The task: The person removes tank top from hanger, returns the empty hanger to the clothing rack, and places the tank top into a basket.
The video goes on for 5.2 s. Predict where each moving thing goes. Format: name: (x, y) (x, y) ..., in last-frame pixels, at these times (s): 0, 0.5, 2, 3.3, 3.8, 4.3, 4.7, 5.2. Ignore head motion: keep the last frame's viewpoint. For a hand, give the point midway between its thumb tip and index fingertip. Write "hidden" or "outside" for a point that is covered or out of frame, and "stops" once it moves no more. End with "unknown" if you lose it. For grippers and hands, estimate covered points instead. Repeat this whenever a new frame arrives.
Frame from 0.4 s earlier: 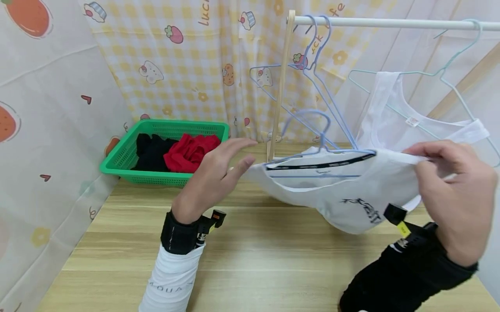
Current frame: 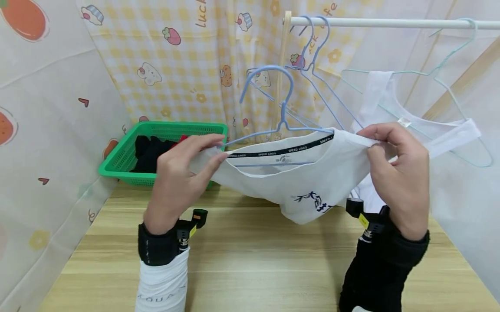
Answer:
white printed T-shirt: (301, 184) (285, 186) (273, 182) (279, 192) (278, 198) stops
blue wire hanger: (283, 132) (279, 127) (316, 137) (370, 113) (426, 113) (406, 123) (394, 129) (367, 94)
left hand: (223, 149) (204, 142) (204, 139) (222, 153) (220, 159) (222, 164) stops
right hand: (372, 140) (351, 142) (321, 131) (379, 119) (487, 131) unknown

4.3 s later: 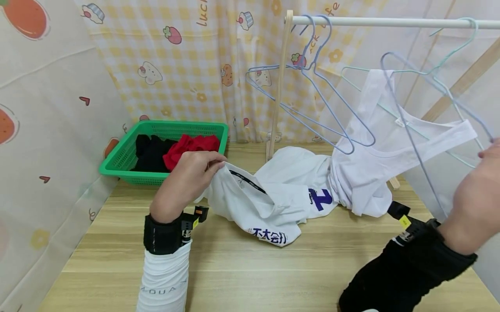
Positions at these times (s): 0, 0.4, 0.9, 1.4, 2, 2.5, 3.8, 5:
white printed T-shirt: (277, 198) (277, 197) (277, 198) (277, 198) (275, 198) (275, 198) (284, 195) (290, 192)
blue wire hanger: (408, 123) (395, 129) (369, 94) (337, 78) (323, 86) (327, 92) stops
left hand: (222, 163) (222, 165) (223, 164) (224, 165) (221, 164) (221, 164) (260, 154) (273, 206)

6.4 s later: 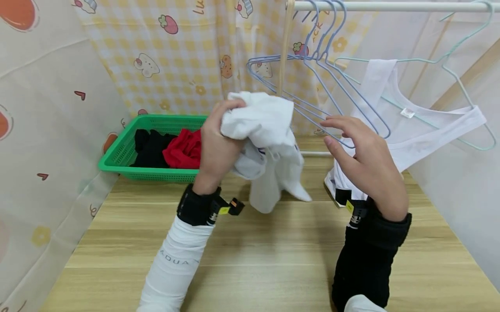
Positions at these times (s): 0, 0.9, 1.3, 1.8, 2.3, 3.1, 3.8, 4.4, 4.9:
white printed T-shirt: (267, 146) (145, 79) (157, 118) (163, 141) (164, 145) (155, 145) stops
left hand: (245, 116) (94, 12) (126, 82) (138, 126) (149, 150) (189, 99) (229, 113) (243, 127) (240, 130)
right hand: (322, 131) (324, 131) (326, 131) (323, 131) (321, 132) (315, 132) (302, 132) (306, 128) (415, 100)

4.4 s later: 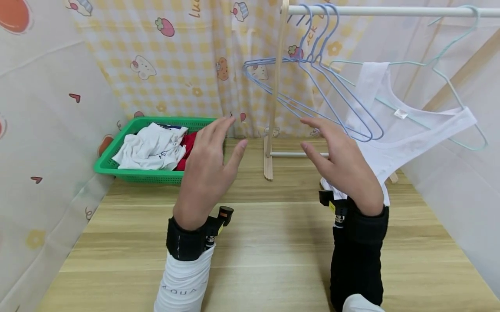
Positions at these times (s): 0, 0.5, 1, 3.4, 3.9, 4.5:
white tank top: (387, 143) (387, 143) (387, 143) hidden (342, 177) (284, 174)
mint green wire hanger: (422, 88) (422, 88) (422, 88) hidden (318, 147) (253, 132)
left hand: (239, 129) (236, 132) (237, 135) (242, 140) (259, 154) (207, 134)
right hand: (302, 130) (407, 102) (476, 113) unknown

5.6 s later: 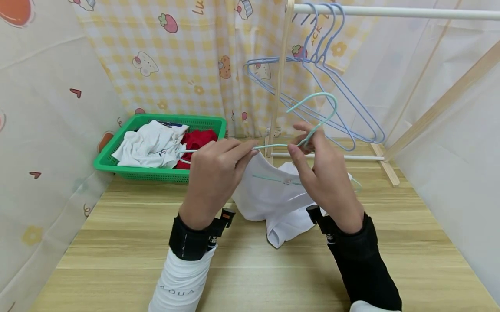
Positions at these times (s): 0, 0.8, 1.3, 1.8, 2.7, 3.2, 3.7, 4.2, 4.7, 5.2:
white tank top: (275, 198) (282, 189) (286, 189) (288, 193) (289, 199) stops
mint green wire hanger: (285, 153) (309, 145) (329, 140) (356, 119) (416, 121) (448, 122) (396, 119) (390, 87) (350, 65) (338, 80)
left hand: (254, 147) (228, 138) (218, 134) (245, 144) (249, 157) (254, 160) (251, 160) stops
right hand: (289, 138) (328, 133) (349, 126) (381, 120) unknown

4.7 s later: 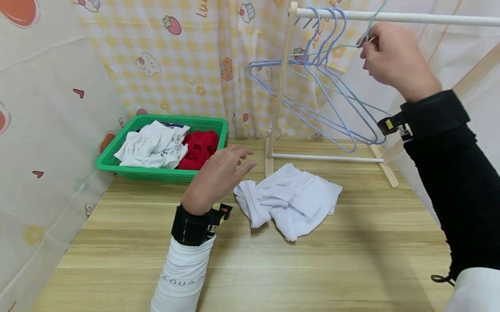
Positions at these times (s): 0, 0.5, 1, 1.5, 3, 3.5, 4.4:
white tank top: (290, 200) (290, 200) (290, 200) (290, 200) (290, 200) (300, 204) (287, 207)
mint green wire hanger: (352, 68) (339, 83) (339, 88) stops
left hand: (252, 160) (252, 159) (250, 156) (245, 143) (282, 190) (288, 205) (279, 200)
right hand: (365, 41) (347, 60) (363, 39) (328, 85) (319, 128) stops

